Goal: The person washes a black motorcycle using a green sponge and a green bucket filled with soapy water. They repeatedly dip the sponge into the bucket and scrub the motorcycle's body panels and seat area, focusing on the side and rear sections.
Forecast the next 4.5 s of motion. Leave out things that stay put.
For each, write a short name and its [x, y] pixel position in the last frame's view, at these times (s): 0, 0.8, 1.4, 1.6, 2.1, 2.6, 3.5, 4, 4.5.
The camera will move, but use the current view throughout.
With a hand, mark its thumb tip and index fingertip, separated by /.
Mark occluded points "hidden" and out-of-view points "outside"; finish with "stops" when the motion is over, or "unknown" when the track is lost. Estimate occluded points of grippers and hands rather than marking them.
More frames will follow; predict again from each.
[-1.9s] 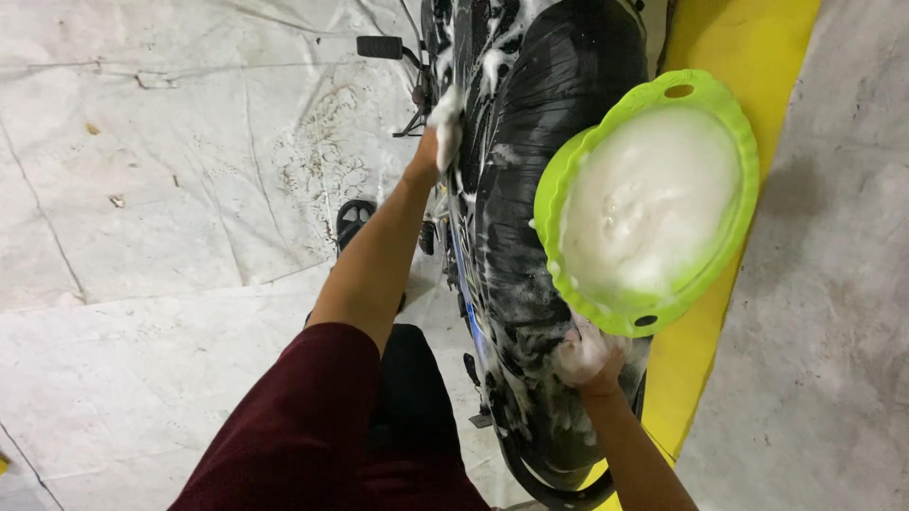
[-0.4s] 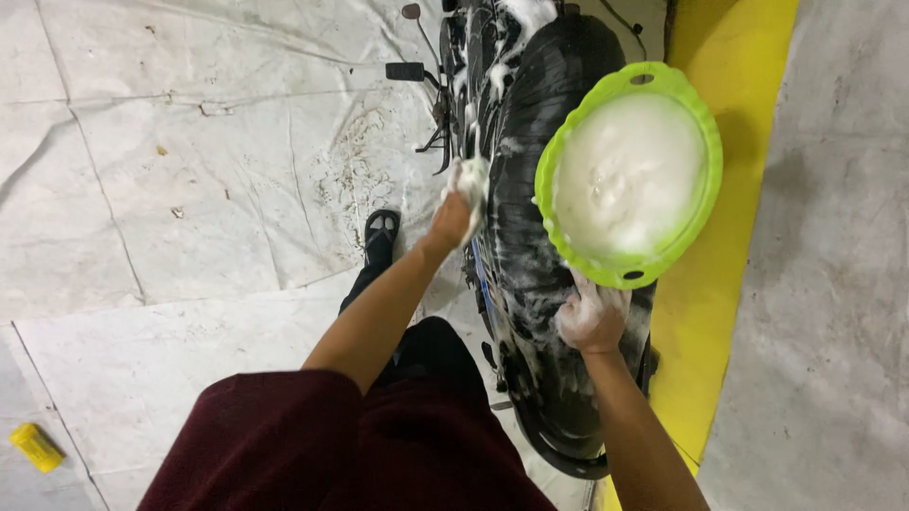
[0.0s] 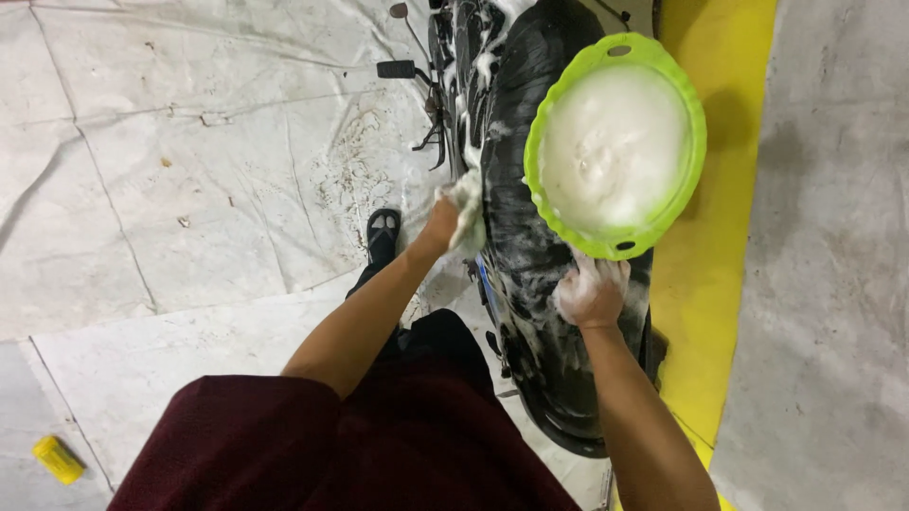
soapy green sponge: [467, 207] [471, 229] [469, 184] [479, 263] [462, 196] [460, 222] [486, 290] [460, 184] [491, 298]
left hand: [473, 210]/[477, 207] [460, 227]/[452, 205] [473, 210]/[450, 191] [474, 266]/[458, 240] [470, 243]/[475, 216] [459, 226]/[469, 219] [491, 290]/[485, 275] [446, 189]/[450, 190] [493, 296]/[492, 282]

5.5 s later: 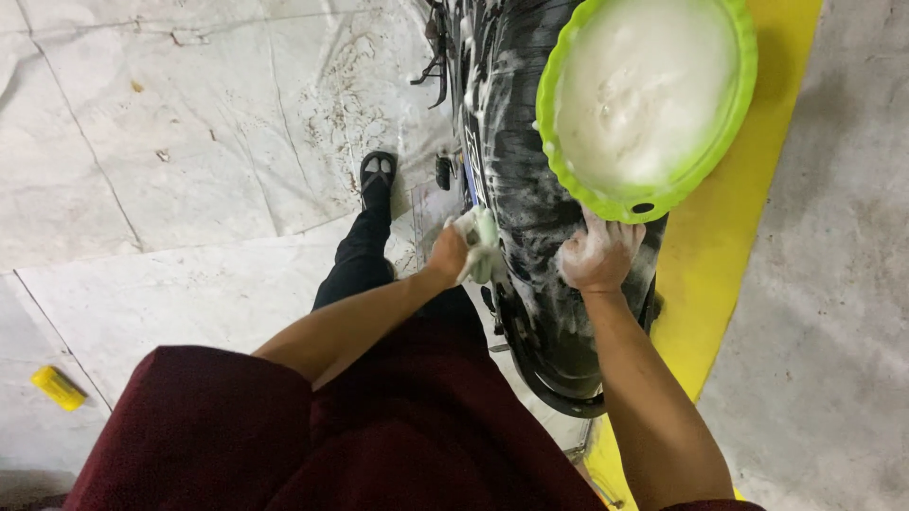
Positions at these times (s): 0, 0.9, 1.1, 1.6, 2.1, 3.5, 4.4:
soapy green sponge: [481, 238] [477, 241] [464, 152] [480, 251] [457, 111] [469, 237] [471, 237]
left hand: [482, 240]/[481, 214] [476, 233]/[478, 228] [459, 161]/[463, 153] [475, 245]/[467, 225] [454, 121]/[448, 117] [472, 242]/[462, 230] [472, 238]/[477, 223]

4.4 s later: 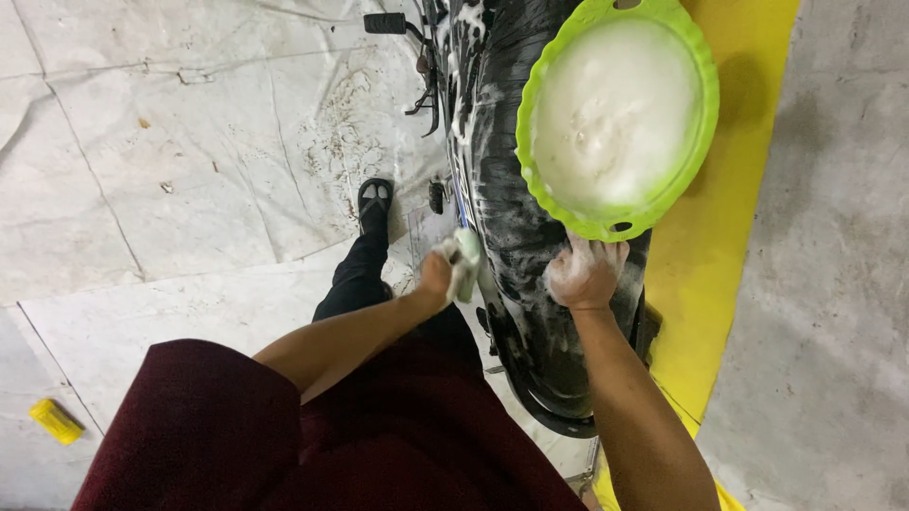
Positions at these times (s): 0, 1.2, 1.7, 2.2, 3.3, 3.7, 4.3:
soapy green sponge: [463, 260] [452, 163] [471, 267] [450, 152] [460, 224] [462, 256] [449, 172]
left hand: [465, 261]/[469, 246] [437, 169]/[446, 159] [455, 251]/[467, 250] [449, 164]/[449, 155] [458, 227]/[463, 216] [458, 233]/[471, 248] [436, 169]/[448, 164]

